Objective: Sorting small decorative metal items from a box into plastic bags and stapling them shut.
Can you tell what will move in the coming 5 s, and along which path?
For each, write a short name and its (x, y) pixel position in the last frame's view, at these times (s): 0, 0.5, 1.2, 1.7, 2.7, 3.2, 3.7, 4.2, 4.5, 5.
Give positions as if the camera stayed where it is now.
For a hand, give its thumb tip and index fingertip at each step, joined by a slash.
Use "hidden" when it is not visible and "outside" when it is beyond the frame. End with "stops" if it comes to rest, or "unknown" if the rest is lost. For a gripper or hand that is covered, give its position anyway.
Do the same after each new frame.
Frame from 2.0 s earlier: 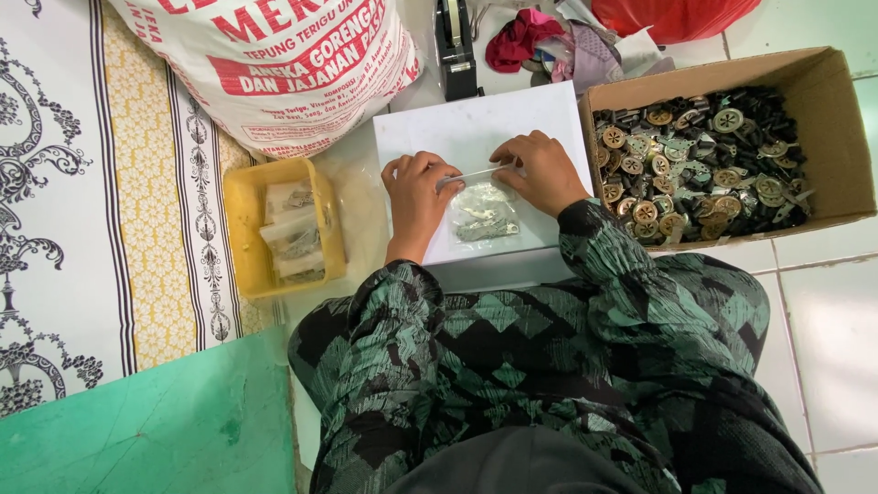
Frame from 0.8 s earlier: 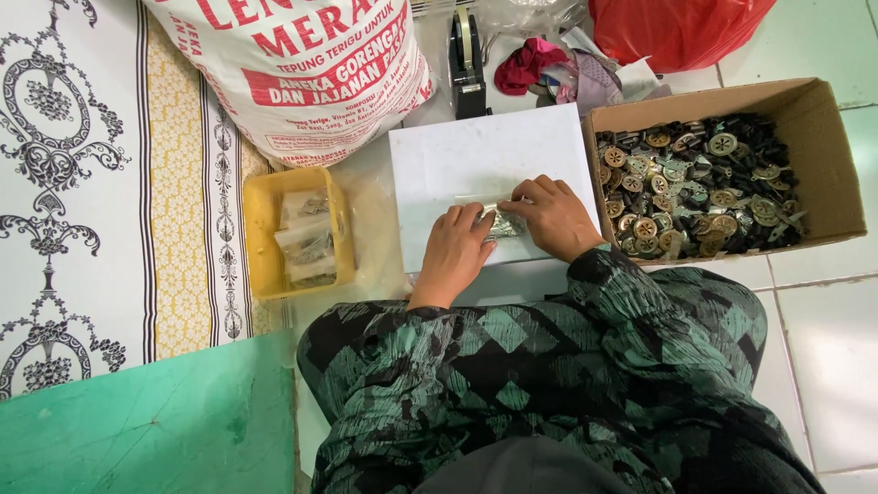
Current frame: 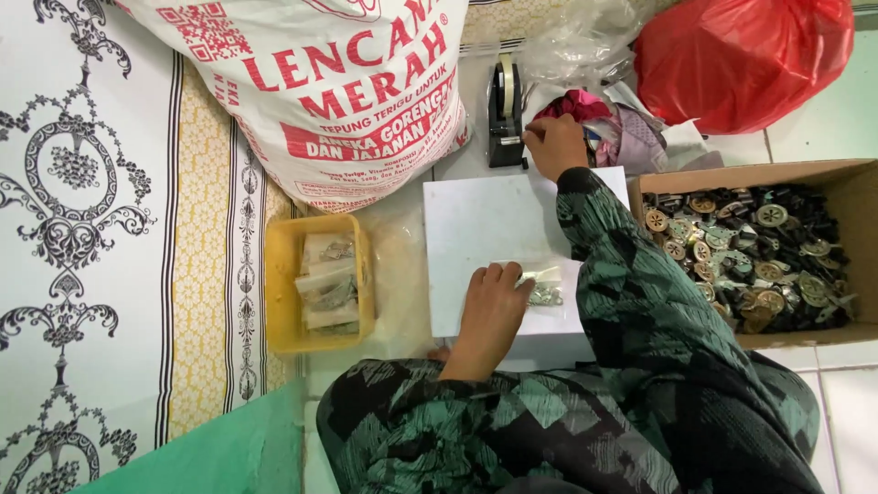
strip of clear tape: hidden hidden (508, 142) (508, 143) (527, 162) (564, 208) (527, 277) hidden hidden hidden
right hand: (528, 135)/(529, 129) (516, 127)/(518, 139) (517, 140)/(531, 130) (523, 149)/(533, 139) (526, 155)/(535, 141) (569, 211)/(565, 196) (539, 279)/(536, 270) (534, 281)/(533, 275) (535, 280)/(539, 277) (553, 291)/(540, 283)

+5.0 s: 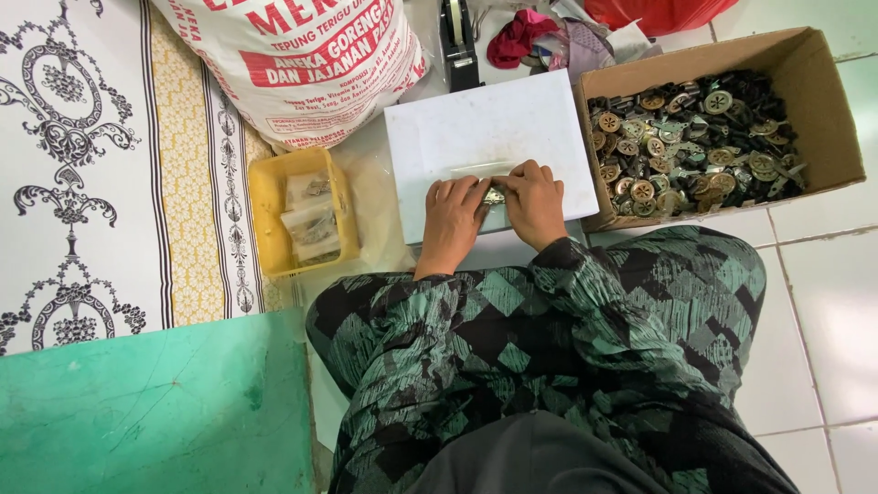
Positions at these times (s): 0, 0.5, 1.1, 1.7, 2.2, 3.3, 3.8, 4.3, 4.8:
left hand: (487, 204)/(486, 182) (488, 205)/(485, 185) (483, 205)/(484, 180) (484, 200)/(482, 175) (478, 193)/(478, 176) (461, 178)/(442, 148) (475, 183)/(467, 155) (483, 182)/(472, 145) (473, 180)/(462, 143)
right hand: (510, 191)/(498, 186) (511, 198)/(499, 192) (517, 181)/(501, 173) (519, 181)/(508, 170) (504, 174)/(500, 169) (508, 174)/(506, 165) (508, 180)/(509, 154) (516, 164)/(513, 149) (517, 156)/(512, 142)

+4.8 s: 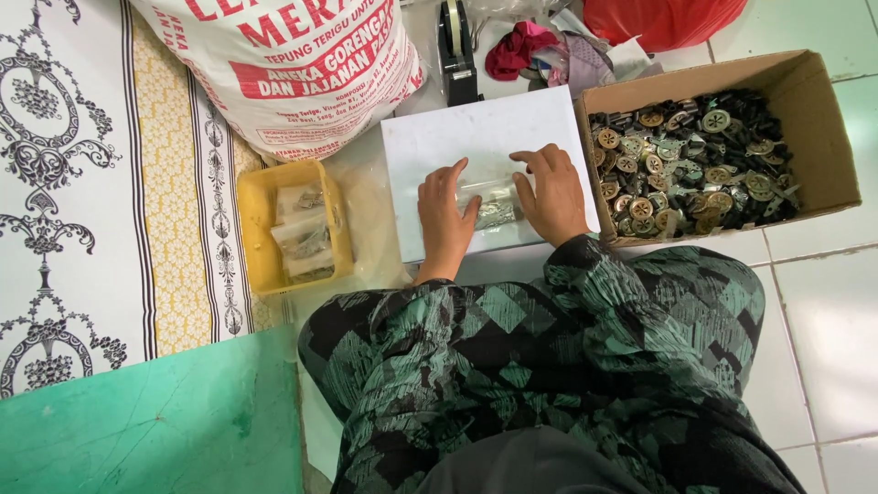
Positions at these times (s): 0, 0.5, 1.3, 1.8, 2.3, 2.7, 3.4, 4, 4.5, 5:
left hand: (474, 196)/(464, 160) (483, 206)/(483, 200) (487, 225)/(483, 207) (485, 225)/(484, 206) (484, 225)/(485, 207) (487, 224)/(488, 205) (477, 196)/(458, 162) (479, 197)/(466, 161) (477, 197)/(472, 160) (513, 238)/(496, 195)
right hand: (520, 174)/(515, 159) (509, 194)/(503, 192) (513, 206)/(503, 206) (515, 206)/(503, 204) (514, 202)/(504, 203) (522, 187)/(511, 183) (508, 192)/(507, 184) (510, 194)/(508, 174) (521, 183)/(515, 169) (522, 200)/(511, 195)

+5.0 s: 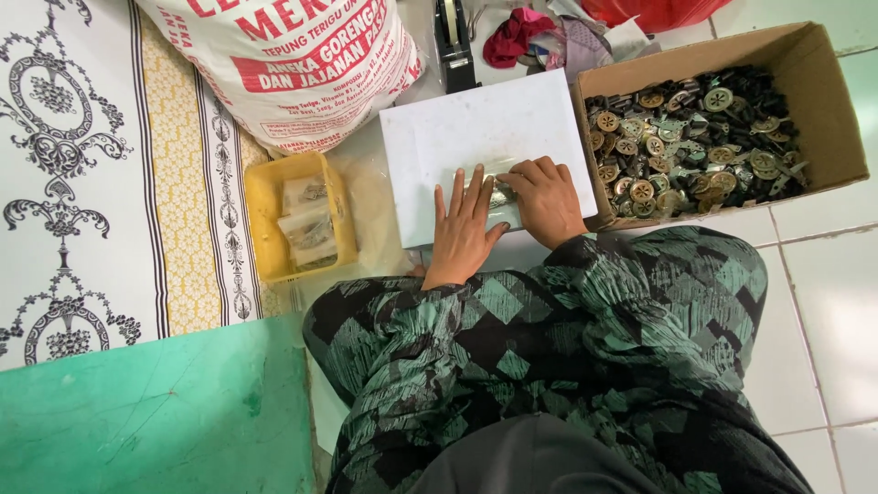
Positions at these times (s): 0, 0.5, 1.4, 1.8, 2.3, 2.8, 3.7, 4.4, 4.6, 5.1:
clear plastic bag of metal pieces: (499, 191) (486, 190) (483, 196) (473, 212) (456, 189) (468, 190) (462, 199) (462, 203) (390, 198) (276, 221)
left hand: (508, 221)/(490, 179) (490, 233)/(484, 213) (493, 227)/(482, 199) (475, 222)/(455, 185) (460, 201)/(454, 188) (469, 222)/(471, 195) (440, 198)/(453, 190) (459, 210)/(455, 202) (387, 208)/(377, 194) (275, 225)/(251, 221)
right hand: (516, 183)/(506, 179) (508, 221)/(495, 208) (503, 181)/(511, 171) (484, 193)/(491, 192) (475, 193)/(493, 165) (494, 171)/(495, 173) (482, 190)/(492, 174) (468, 204)/(474, 190) (396, 204)/(401, 181) (297, 216)/(277, 194)

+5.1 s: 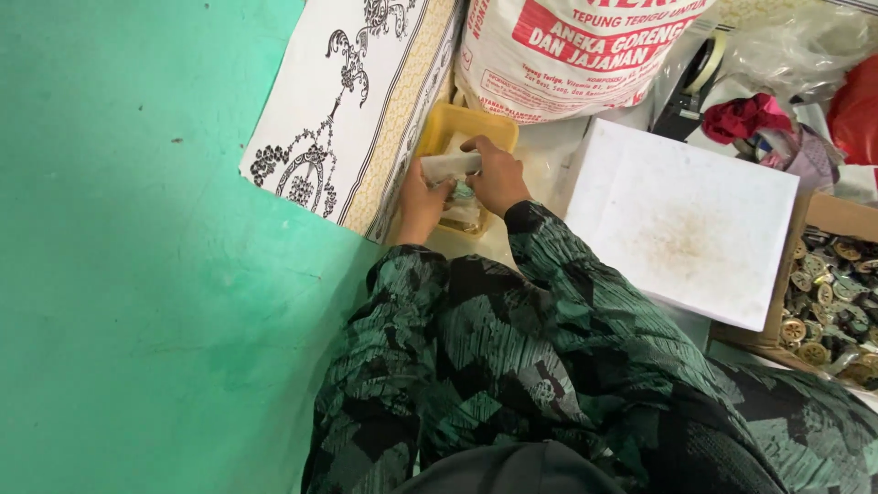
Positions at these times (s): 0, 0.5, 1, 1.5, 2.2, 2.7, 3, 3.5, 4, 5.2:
clear plastic bag of metal pieces: (451, 172) (460, 175) (458, 189) stops
red and pink cloth: (745, 118) (745, 118) (745, 118) (745, 118) (765, 123) (833, 150) (786, 266) (768, 342) (717, 314) (691, 316)
left hand: (451, 176)/(423, 157) (446, 202)/(431, 169) (591, 225)/(589, 211) (790, 168)/(795, 140) (752, 119)/(744, 123) (779, 114)/(787, 131) (754, 249)/(739, 250) (748, 352)/(745, 346) (729, 308)/(732, 299) (707, 302)/(702, 290)
right hand: (470, 177)/(467, 148) (486, 190)/(475, 184) (590, 256)/(586, 243) (866, 188)/(869, 172) (789, 134)/(788, 131) outside outside/(870, 216) (864, 302)/(843, 293) (720, 330)/(759, 299) (700, 302)/(705, 303)

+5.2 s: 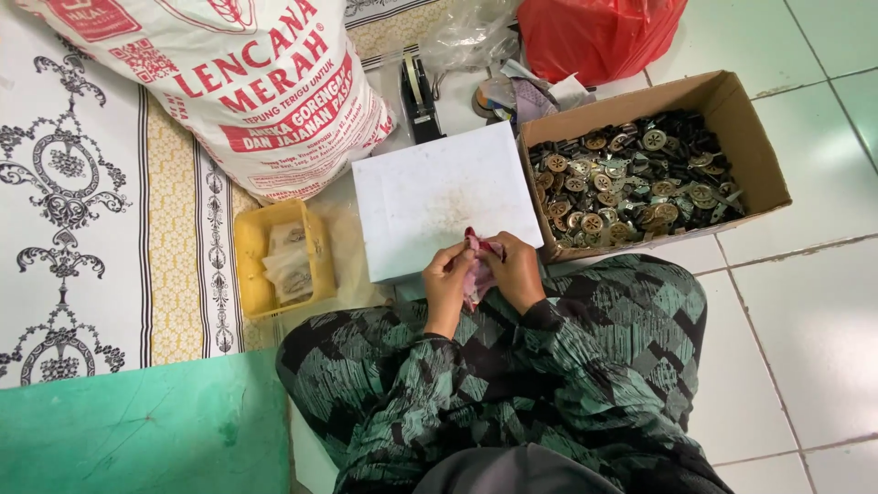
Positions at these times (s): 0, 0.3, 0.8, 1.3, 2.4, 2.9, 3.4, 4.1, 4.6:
red and pink cloth: (476, 266) (470, 269) (463, 268) (471, 259) (495, 239) (505, 227) (518, 233) (512, 248) (501, 244)
left hand: (473, 250)/(470, 242) (433, 253)/(447, 270) (450, 260)/(468, 265) (442, 255)/(466, 261) (468, 268)/(499, 244) (472, 276)/(506, 249) (461, 279)/(503, 243) (543, 319)/(522, 260) (512, 304)/(511, 276)
right hand: (475, 252)/(481, 250) (478, 246)/(486, 268) (464, 278)/(458, 259) (484, 258)/(472, 238) (504, 238)/(501, 245) (519, 234)/(508, 247) (520, 232)/(507, 219) (535, 211)/(488, 248) (501, 243)/(498, 264)

